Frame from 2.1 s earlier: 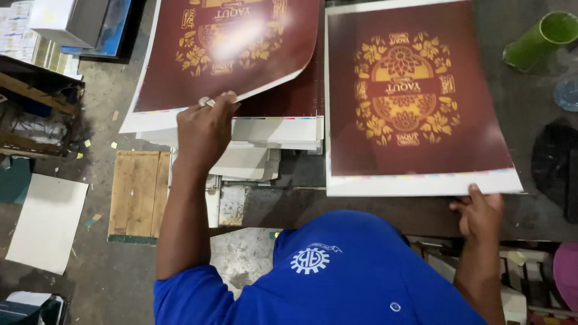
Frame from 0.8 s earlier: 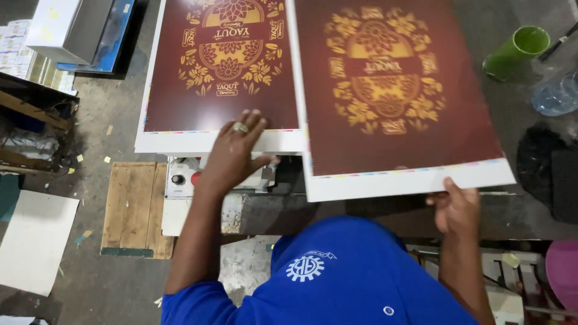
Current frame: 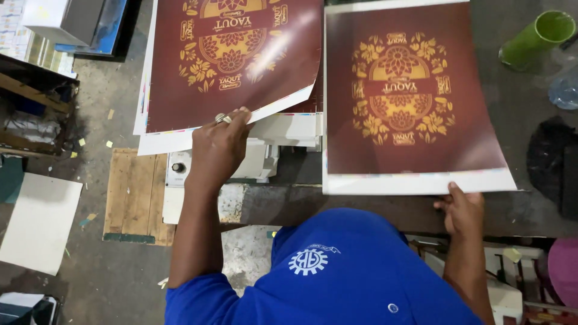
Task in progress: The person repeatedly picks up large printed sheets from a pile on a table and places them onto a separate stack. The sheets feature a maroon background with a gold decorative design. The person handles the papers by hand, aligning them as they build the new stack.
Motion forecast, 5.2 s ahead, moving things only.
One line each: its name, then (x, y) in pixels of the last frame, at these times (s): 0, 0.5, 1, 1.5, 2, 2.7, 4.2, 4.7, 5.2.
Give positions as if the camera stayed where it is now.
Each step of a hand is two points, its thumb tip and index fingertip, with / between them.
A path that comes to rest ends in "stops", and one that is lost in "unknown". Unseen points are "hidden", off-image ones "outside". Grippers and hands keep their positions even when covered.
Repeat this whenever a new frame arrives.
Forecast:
maroon and gold printed sheet: (400, 88) (423, 9) (423, 9) (423, 9) hidden hidden hidden hidden hidden
maroon and gold printed sheet: (233, 32) (241, 42) (327, 59) (398, 92) (403, 97) (392, 34) hidden hidden hidden
maroon and gold printed sheet: hidden (146, 78) (146, 78) (146, 78) (234, 31) (244, 38) (399, 94) (425, 5) (425, 5)
maroon and gold printed sheet: hidden hidden hidden hidden hidden (150, 70) (230, 22) (233, 32) (297, 42)
left hand: (246, 122)/(246, 112) (288, 152)/(286, 138) (320, 155)/(318, 129) (262, 141)/(252, 107) (248, 117)/(249, 108) (299, 153)/(295, 139) (249, 109)/(247, 103) (266, 126)/(265, 113) (365, 179)/(359, 160)
right hand: (451, 184)/(454, 178) (423, 161)/(424, 149) (422, 165)/(420, 152) (477, 193)/(480, 181) (473, 196)/(475, 189) (416, 159)/(417, 148) (471, 193)/(474, 185) (454, 144)/(463, 139) (388, 156)/(382, 146)

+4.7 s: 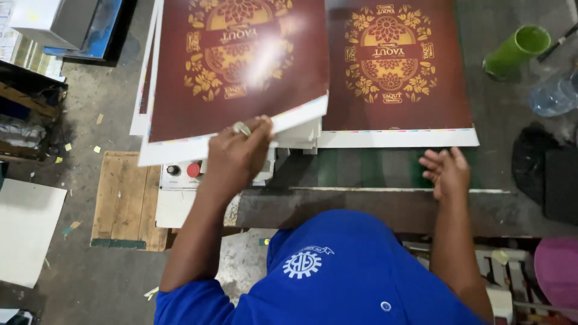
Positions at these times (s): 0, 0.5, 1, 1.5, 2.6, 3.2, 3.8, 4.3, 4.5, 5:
maroon and gold printed sheet: (240, 41) (300, 52) (390, 84) (399, 106) (442, 36) (442, 36) hidden hidden hidden hidden
maroon and gold printed sheet: (144, 81) (144, 81) (144, 81) (234, 25) (333, 54) (403, 101) (400, 98) (380, 43) stops
maroon and gold printed sheet: hidden hidden hidden (301, 106) (301, 106) (237, 25) (251, 37) (245, 40) (239, 41) (251, 46)
left hand: (267, 133)/(266, 120) (364, 186)/(358, 167) (274, 144)/(264, 104) (259, 109)/(257, 99) (336, 172)/(331, 145) (272, 133)/(264, 114) (278, 132)/(278, 121) (292, 145)/(290, 132) (295, 142)/(293, 130) (333, 165)/(328, 153)
right hand: (445, 152)/(453, 147) (384, 163)/(378, 154) (459, 190)/(461, 182) (462, 201)/(464, 196) (420, 170)/(420, 159) (468, 203)/(469, 197) (461, 190)/(464, 182) (415, 164)/(433, 149) (381, 132)/(400, 111) (349, 177)/(340, 154)

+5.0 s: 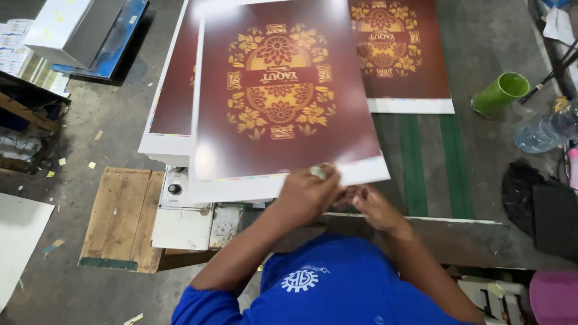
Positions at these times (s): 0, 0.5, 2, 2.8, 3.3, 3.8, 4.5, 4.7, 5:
maroon and gold printed sheet: (279, 78) (367, 96) (401, 45) (401, 45) hidden hidden hidden hidden hidden
maroon and gold printed sheet: (177, 77) (177, 77) (305, 93) (405, 128) (388, 104) (398, 60) stops
maroon and gold printed sheet: hidden hidden (185, 77) (185, 77) (243, 58) (271, 76) (372, 99) (390, 117) (390, 130)
left hand: (339, 188)/(335, 176) (286, 159)/(279, 135) (355, 205)/(351, 197) (274, 159)/(266, 136) (268, 133)/(264, 132) (325, 179)/(319, 172) (288, 165)/(279, 129) (282, 165)/(276, 130) (279, 144)/(278, 134)
right hand: (352, 200)/(343, 179) (437, 202)/(440, 192) (369, 196)/(359, 183) (465, 225)/(466, 219) (444, 181)/(443, 175) (385, 190)/(384, 177) (447, 203)/(447, 197) (460, 217)/(461, 210) (461, 224)/(461, 217)

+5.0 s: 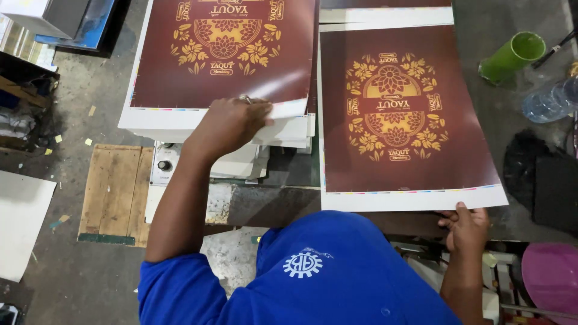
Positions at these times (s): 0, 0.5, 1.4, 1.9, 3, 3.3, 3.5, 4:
maroon and gold printed sheet: (393, 105) (386, 75) (418, 3) (418, 3) hidden hidden hidden hidden
maroon and gold printed sheet: (228, 23) (227, 28) (293, 48) (389, 82) (374, 36) (364, 2) (364, 2) hidden
maroon and gold printed sheet: hidden hidden (173, 47) (173, 47) (218, 24) (215, 21) (237, 27) (359, 52)
left hand: (271, 120)/(270, 110) (280, 130)/(264, 131) (358, 189)/(351, 160) (275, 157)/(267, 114) (256, 125)/(257, 121) (246, 119)/(246, 108) (309, 145)/(309, 130) (310, 141)/(303, 123)
right hand: (462, 202)/(462, 196) (441, 163)/(442, 155) (380, 161)/(370, 152) (462, 189)/(464, 182) (438, 118)/(437, 113) (428, 124)/(431, 117) (382, 147)/(378, 134) (439, 167)/(443, 157)

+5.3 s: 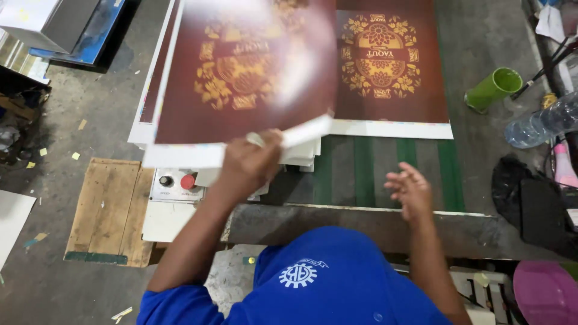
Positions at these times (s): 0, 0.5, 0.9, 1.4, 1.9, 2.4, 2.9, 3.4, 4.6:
maroon and gold printed sheet: (246, 50) (330, 77) (403, 107) (385, 109) (379, 70) (379, 70) (379, 70) hidden hidden
maroon and gold printed sheet: (150, 95) (150, 95) (150, 95) (238, 41) (238, 45) (296, 43) (378, 76) (413, 120) (455, 37)
maroon and gold printed sheet: hidden hidden hidden (301, 120) (301, 120) (301, 120) (301, 120) (282, 38) (382, 79)
left hand: (277, 147)/(280, 136) (333, 189)/(332, 173) (272, 154)/(257, 119) (262, 127)/(265, 123) (269, 141)/(259, 136) (332, 166)/(334, 152) (294, 145)/(283, 112) (272, 132)/(274, 120) (376, 200)/(382, 182)
right hand: (404, 174)/(402, 165) (396, 185)/(396, 177) (458, 208)/(458, 202) (436, 197)/(435, 193) (427, 169)/(423, 163) (352, 171)/(345, 156) (442, 184)/(444, 177) (471, 217)/(470, 211) (375, 178)/(364, 177)

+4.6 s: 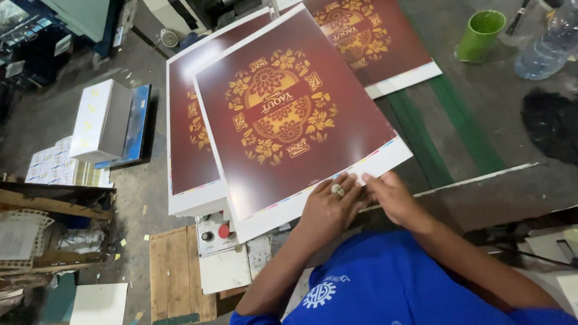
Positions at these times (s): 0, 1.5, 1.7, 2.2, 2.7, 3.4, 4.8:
maroon and gold printed sheet: (278, 105) (333, 82) (320, 62) (237, 18) (237, 18) (237, 18) hidden
maroon and gold printed sheet: (188, 126) (200, 97) (197, 97) (177, 97) (248, 91) (347, 95) (326, 23)
maroon and gold printed sheet: hidden hidden hidden (266, 146) (266, 146) (266, 146) (348, 103)
left hand: (357, 201)/(355, 182) (250, 172)/(246, 168) (242, 172)/(242, 167) (235, 165)/(233, 163) (296, 189)/(290, 172) (258, 183)/(244, 170) (291, 182)/(255, 158)
right hand: (366, 177)/(357, 179) (433, 128)/(433, 123) (414, 99)/(412, 96) (367, 147)/(360, 143) (369, 156)/(365, 154) (431, 158)/(428, 155) (452, 181)/(451, 174)

